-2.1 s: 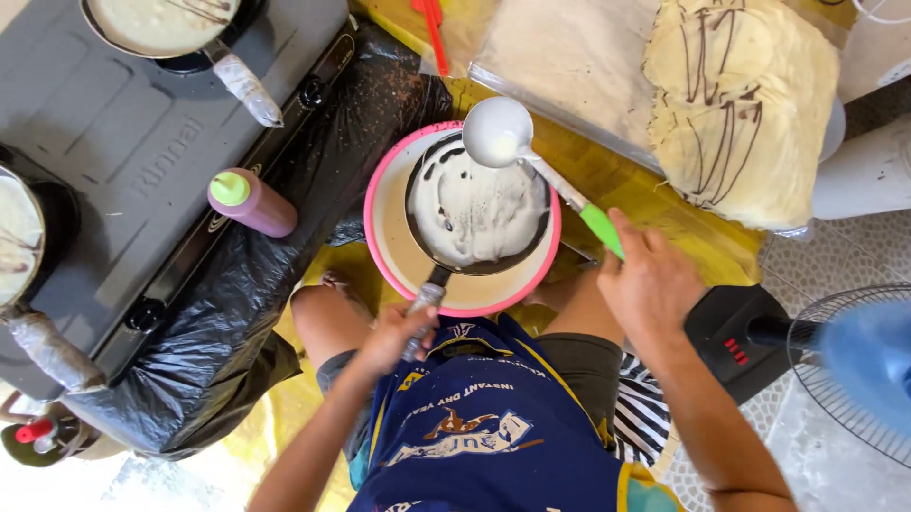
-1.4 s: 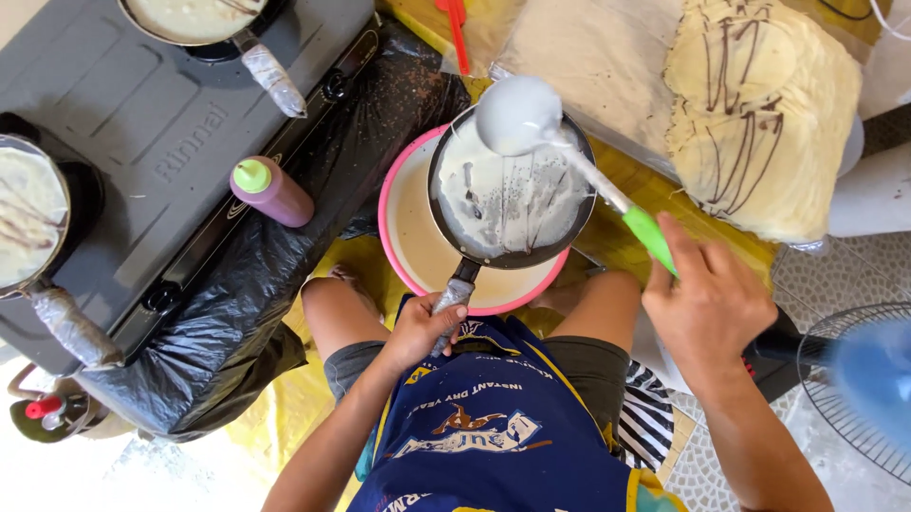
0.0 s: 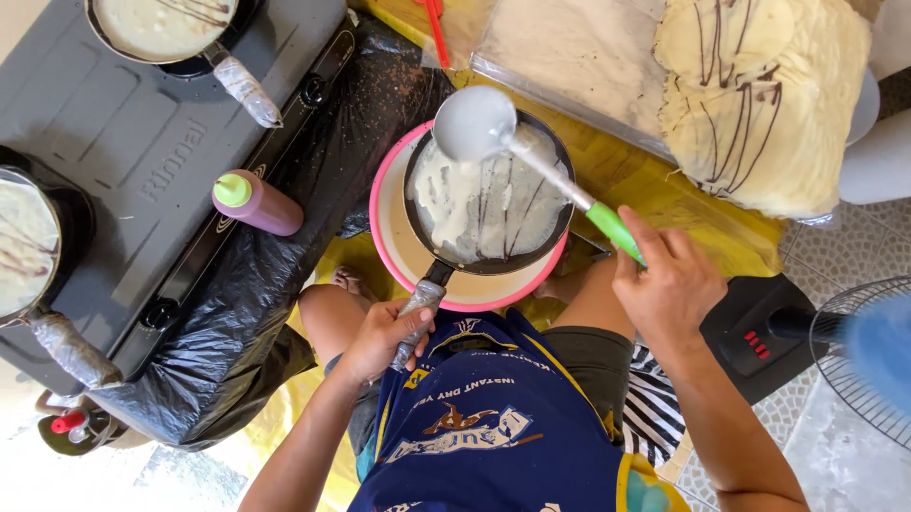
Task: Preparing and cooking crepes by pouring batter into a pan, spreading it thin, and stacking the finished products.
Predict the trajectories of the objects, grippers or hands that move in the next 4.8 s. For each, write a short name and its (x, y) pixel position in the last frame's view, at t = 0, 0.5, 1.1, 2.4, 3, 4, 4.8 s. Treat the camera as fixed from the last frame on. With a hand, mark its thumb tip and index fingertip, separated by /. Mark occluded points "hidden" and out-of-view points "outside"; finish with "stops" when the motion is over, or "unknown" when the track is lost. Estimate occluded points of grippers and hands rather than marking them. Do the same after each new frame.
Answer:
small black frying pan with wrapped handle: (488, 195) (419, 190) (441, 199) (52, 225) hidden hidden (40, 243)
small black frying pan with wrapped handle: (26, 245) (26, 245) (26, 245) (44, 115) (692, 70) outside (165, 313)
ladle with green handle: (544, 168) (549, 241) (523, 276) (550, 293) (550, 293) (550, 293) hidden
purple squeeze bottle with green cap: (258, 202) (258, 202) (258, 202) (258, 202) (258, 202) (258, 202) (285, 202)
left hand: (432, 310)/(430, 327) (389, 291)/(354, 304) (405, 289)/(367, 306) (95, 313)/(129, 319) (251, 364)/(317, 366) (447, 301)/(450, 287) (276, 416)/(289, 435)
right hand: (624, 237)/(624, 213) (594, 285)/(589, 258) (548, 306)/(541, 289) (240, 218)/(278, 257) (677, 216)/(677, 226) (615, 138)/(610, 154) (261, 221)/(288, 166)

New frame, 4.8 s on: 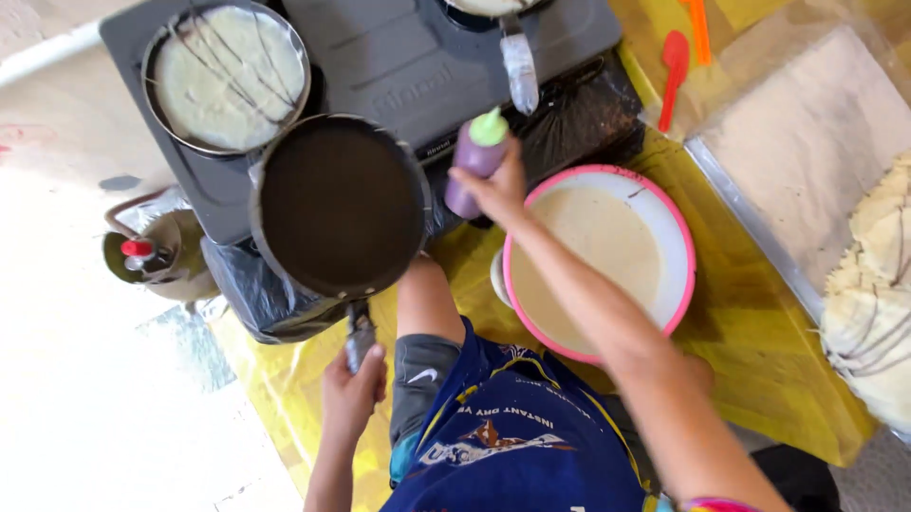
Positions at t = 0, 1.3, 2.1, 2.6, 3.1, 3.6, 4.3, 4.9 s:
small black frying pan with wrapped handle: (342, 206) (323, 174) (574, 232) (576, 234) (591, 226) (575, 215) (625, 269) (642, 270)
ladle with green handle: hidden hidden (617, 345) (731, 331) (693, 293) (718, 250) (711, 285) (751, 309)
purple squeeze bottle with green cap: (477, 165) (524, 182) (446, 160) stops
left hand: (382, 347)/(383, 370) (370, 335)/(366, 341) (509, 330)/(477, 332) (509, 303)/(476, 302) (543, 290)/(528, 311) (526, 302)/(528, 328) (580, 298)/(562, 323) (572, 347)/(558, 364)
right hand: (449, 171)/(495, 136) (500, 201)/(543, 151) (625, 361)/(627, 371) (764, 369)/(768, 365) (730, 369)/(733, 339) (757, 336)/(764, 306) (736, 370)/(756, 337) (779, 403)/(794, 373)

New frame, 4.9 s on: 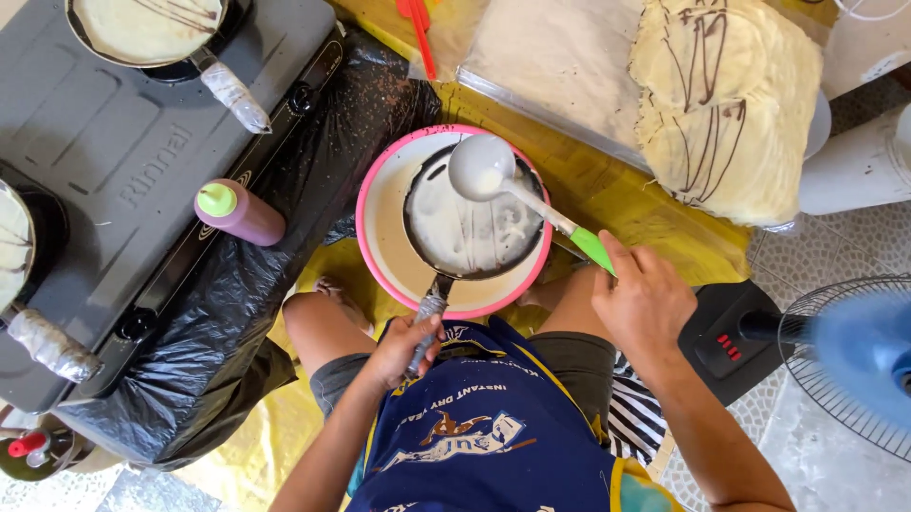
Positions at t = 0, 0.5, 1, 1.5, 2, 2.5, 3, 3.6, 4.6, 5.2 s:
small black frying pan with wrapped handle: (474, 212) (492, 218) (442, 214) (430, 206) (445, 222) (417, 210) (366, 146) outside hidden (161, 37)
small black frying pan with wrapped handle: (148, 26) (148, 26) (148, 26) (148, 26) (148, 26) (148, 26) outside (494, 28) (738, 37) (310, 104)
ladle with green handle: (538, 205) (521, 192) (506, 229) (530, 260) (515, 285) (533, 292) stops
left hand: (440, 315)/(442, 335) (445, 321)/(446, 344) (413, 310)/(406, 328) (384, 303)/(350, 316) (385, 301)/(357, 318) (387, 291)/(372, 310) (386, 256)/(387, 287) (226, 77)/(253, 93) (405, 265)/(425, 283) (456, 276)/(429, 235)
right hand: (610, 269)/(603, 238) (586, 254)/(585, 223) (560, 282)/(564, 258) (568, 296)/(568, 274) (539, 307)/(533, 296) (491, 236)/(489, 220) (193, 55)/(190, 68) (581, 155)/(543, 143) (782, 152)/(790, 99) (438, 226)/(421, 252)

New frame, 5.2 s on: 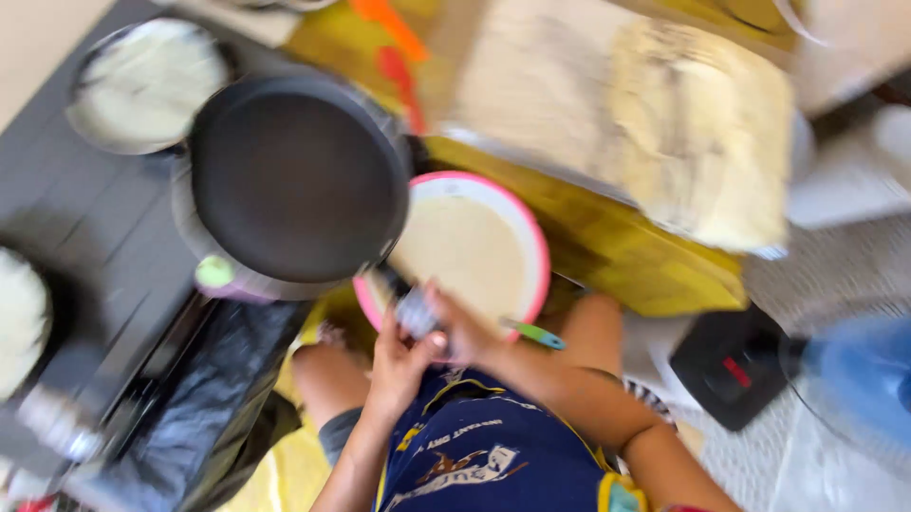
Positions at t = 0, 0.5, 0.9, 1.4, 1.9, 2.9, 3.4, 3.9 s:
small black frying pan with wrapped handle: (295, 185) (51, 422) (320, 309) (451, 284) (132, 341) (404, 269) (398, 267) (387, 250)
ladle with green handle: (532, 333) (532, 333) (532, 333) (532, 333) (532, 333) (515, 283) (531, 288) (469, 264)
purple squeeze bottle with green cap: (231, 282) (240, 277) (434, 330) (541, 293) (333, 250) (241, 279) stops
left hand: (444, 335)/(417, 294) (236, 507)/(237, 510) (362, 417)/(359, 448) (447, 389)/(442, 402) (281, 450)/(274, 465) (393, 372)/(365, 386) (378, 354)/(345, 371) (379, 328)/(382, 351)
right hand: (425, 286)/(410, 312) (227, 322)/(238, 249) (404, 372)/(409, 312) (512, 316)/(535, 270) (316, 283)/(332, 216) (551, 289)/(551, 288) (600, 310)/(590, 286) (553, 294)/(528, 277)

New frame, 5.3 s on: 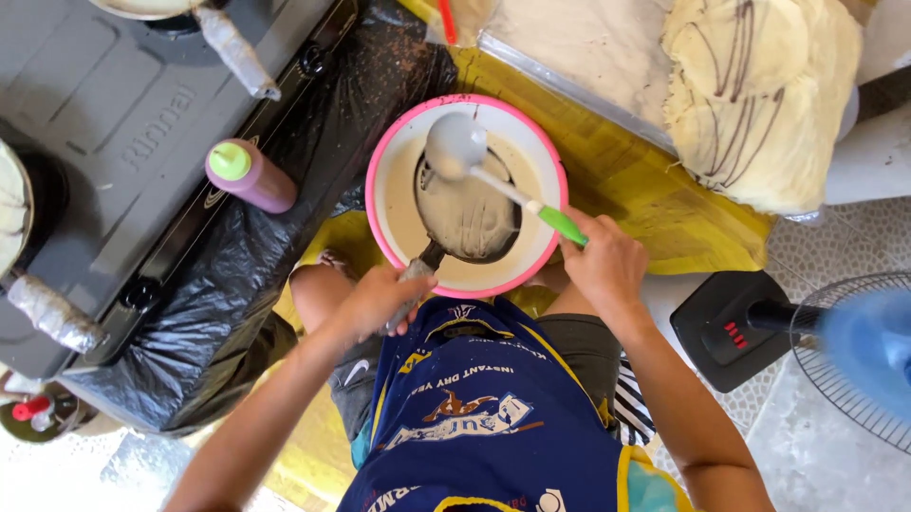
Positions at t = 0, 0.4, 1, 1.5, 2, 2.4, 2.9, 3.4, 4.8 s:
small black frying pan with wrapped handle: (468, 205) (488, 180) (492, 162) (504, 153) (502, 208) (521, 198) (504, 207) (452, 179) outside
ladle with green handle: (505, 188) (557, 148) (532, 157) (506, 188) (524, 203) (560, 174) (560, 184) (594, 192) hidden
left hand: (432, 282)/(422, 299) (470, 305)/(472, 317) (478, 309)/(472, 313) (471, 305)/(467, 314) (447, 291)/(444, 317) (456, 303)/(448, 322) (440, 312)/(434, 330) (406, 309)/(388, 321) (178, 472)/(193, 473)
right hand: (561, 240)/(565, 215) (634, 208)/(613, 181) (658, 227)/(621, 199) (602, 244)/(594, 224) (584, 258)/(587, 233) (601, 241)/(613, 218) (591, 250)/(609, 223) (623, 256)/(643, 233) (320, 319)/(310, 297)

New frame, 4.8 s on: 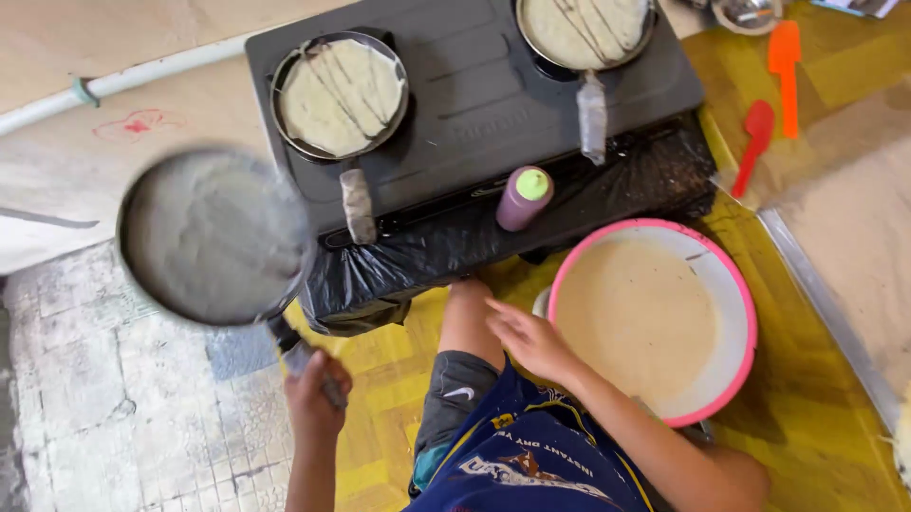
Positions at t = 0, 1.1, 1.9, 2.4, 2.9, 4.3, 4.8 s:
small black frying pan with wrapped handle: (339, 97) (806, 301) outside (417, 157) (410, 219) (333, 199) (556, 251)
small black frying pan with wrapped handle: (215, 238) (364, 115) (348, 97) (337, 85) stops
ladle with green handle: hidden (675, 435) (675, 435) (675, 435) hidden hidden (626, 400)
purple squeeze bottle with green cap: (524, 198) (524, 198) (524, 198) (533, 203) (542, 209) (536, 193) (518, 185)
left hand: (322, 355)/(327, 364) (343, 164)/(358, 181) (421, 257)/(420, 243) (498, 337)/(493, 322) (426, 351)/(411, 367) (399, 342)/(381, 349) (512, 360)/(480, 367)
right hand: (491, 326)/(485, 301) (813, 465)/(783, 421) outside (550, 297)/(523, 276) (520, 217)/(564, 187) (510, 216)/(552, 178) (641, 412)/(643, 416)

